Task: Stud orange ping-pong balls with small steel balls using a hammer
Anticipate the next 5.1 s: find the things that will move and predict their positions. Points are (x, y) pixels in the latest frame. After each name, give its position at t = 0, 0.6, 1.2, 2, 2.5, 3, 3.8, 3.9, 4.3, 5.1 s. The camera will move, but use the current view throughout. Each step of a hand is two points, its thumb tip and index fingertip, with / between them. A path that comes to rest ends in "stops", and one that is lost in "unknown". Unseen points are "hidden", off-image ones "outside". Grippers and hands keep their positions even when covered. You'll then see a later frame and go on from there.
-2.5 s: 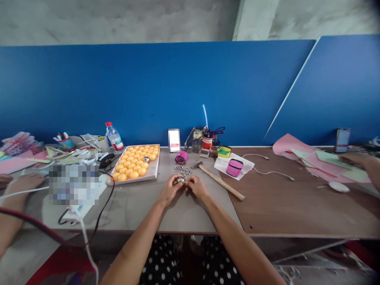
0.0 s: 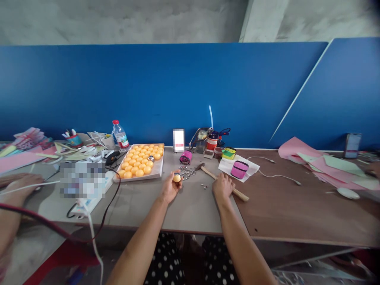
wooden-handled hammer: (223, 181) (203, 175) (202, 176) (221, 176) (221, 180) stops
left hand: (174, 172)/(180, 171) (172, 171)/(178, 172) (171, 171)/(176, 173) (178, 177)/(178, 172) (181, 180)/(179, 172) stops
right hand: (220, 179)/(218, 176) (203, 176)/(200, 173) (202, 176)/(199, 175) (217, 173)/(216, 171) (217, 178)/(215, 176) (212, 177)/(210, 176) (204, 183)/(203, 184) (203, 182)/(202, 184) (200, 178)/(198, 180) (194, 173)/(193, 174)

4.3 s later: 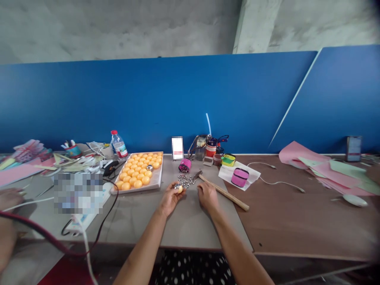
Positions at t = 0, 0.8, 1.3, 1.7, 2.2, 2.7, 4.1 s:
right hand: (201, 187)/(198, 189) (194, 181)/(193, 183) (204, 173)/(205, 176) (202, 178)/(203, 180) (199, 180)/(200, 183) (198, 182)/(198, 183) (189, 189)/(190, 190)

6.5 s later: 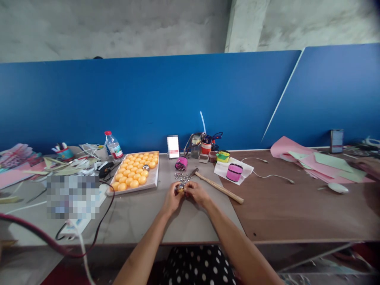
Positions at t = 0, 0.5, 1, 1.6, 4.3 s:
right hand: (184, 190)/(186, 189) (184, 189)/(185, 190) (183, 189)/(185, 190) (197, 184)/(198, 177) (189, 183)/(187, 185)

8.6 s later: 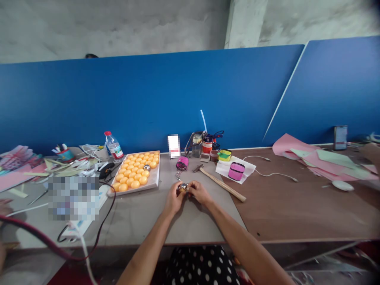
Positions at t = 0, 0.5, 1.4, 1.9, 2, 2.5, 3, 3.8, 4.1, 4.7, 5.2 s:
orange ping-pong ball with shiny metal cap: (183, 188) (183, 187) (183, 188) (181, 186) (180, 185) (179, 186) (179, 186) (181, 186) (182, 187) (179, 187) (174, 186)
wooden-handled hammer: (221, 184) (221, 184) (221, 184) (221, 184) (221, 184) (221, 184) (221, 184) (220, 184) (220, 184) (219, 180) (201, 182)
right hand: (187, 189)/(188, 189) (187, 189)/(188, 191) (186, 188)/(188, 190) (192, 183)/(193, 186) (196, 180)/(196, 183) (208, 180)/(205, 178) (207, 180)/(204, 177) (213, 183)/(214, 179) (215, 183)/(214, 179) (213, 178)/(212, 174) (200, 180)/(198, 181)

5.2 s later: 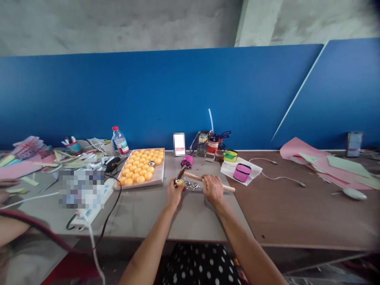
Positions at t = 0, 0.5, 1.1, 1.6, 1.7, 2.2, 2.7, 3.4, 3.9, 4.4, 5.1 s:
orange ping-pong ball with shiny metal cap: (179, 184) (178, 183) (176, 182) (178, 182) (179, 183) (180, 183) (181, 183) (185, 184) stops
wooden-handled hammer: (206, 180) (207, 180) (207, 180) (219, 178) (222, 179) (226, 182) stops
left hand: (184, 182)/(181, 179) (184, 182)/(180, 178) (183, 182)/(179, 178) (183, 182)/(179, 178) (184, 182)/(180, 178) (184, 183)/(181, 178) (185, 184)/(182, 179) (187, 188)/(185, 179) (189, 189)/(187, 179) stops
right hand: (205, 179)/(202, 179) (205, 178)/(202, 179) (205, 178)/(203, 180) (213, 175)/(211, 174) (217, 175)/(216, 174) (220, 177)/(219, 176) (218, 178)/(217, 176) (197, 186)/(196, 188) (197, 183)/(194, 184) (192, 186)/(191, 187) (191, 188)/(191, 188)

